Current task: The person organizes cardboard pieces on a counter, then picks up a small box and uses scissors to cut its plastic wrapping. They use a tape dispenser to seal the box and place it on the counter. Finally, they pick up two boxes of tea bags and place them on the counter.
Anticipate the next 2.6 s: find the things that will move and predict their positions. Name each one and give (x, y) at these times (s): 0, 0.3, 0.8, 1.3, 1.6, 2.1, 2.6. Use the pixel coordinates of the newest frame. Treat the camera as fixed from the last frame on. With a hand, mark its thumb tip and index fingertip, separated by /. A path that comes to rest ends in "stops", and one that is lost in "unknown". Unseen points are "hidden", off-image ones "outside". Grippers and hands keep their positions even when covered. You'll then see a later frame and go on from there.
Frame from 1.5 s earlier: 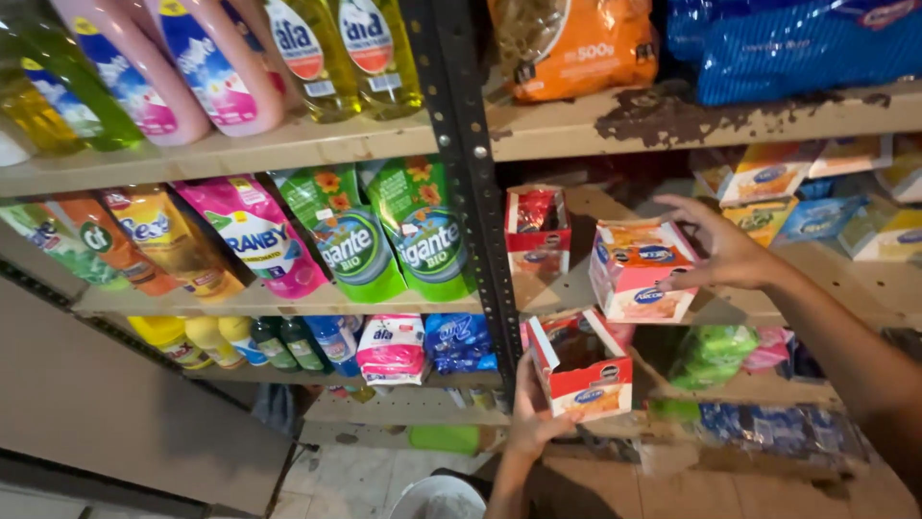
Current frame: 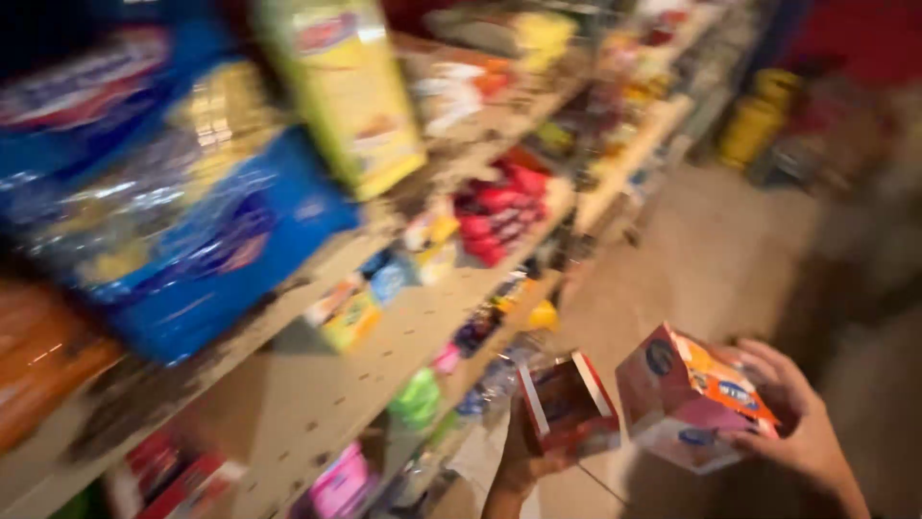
open red and white box: (568, 408) (728, 366) outside outside outside outside outside
pink and orange Arcor box: (694, 399) (886, 426) outside outside outside outside outside
left hand: (552, 426)/(573, 364) (729, 415)/(713, 346) outside outside outside outside outside
right hand: (720, 433)/(739, 340) (920, 487)/outside outside outside outside outside outside

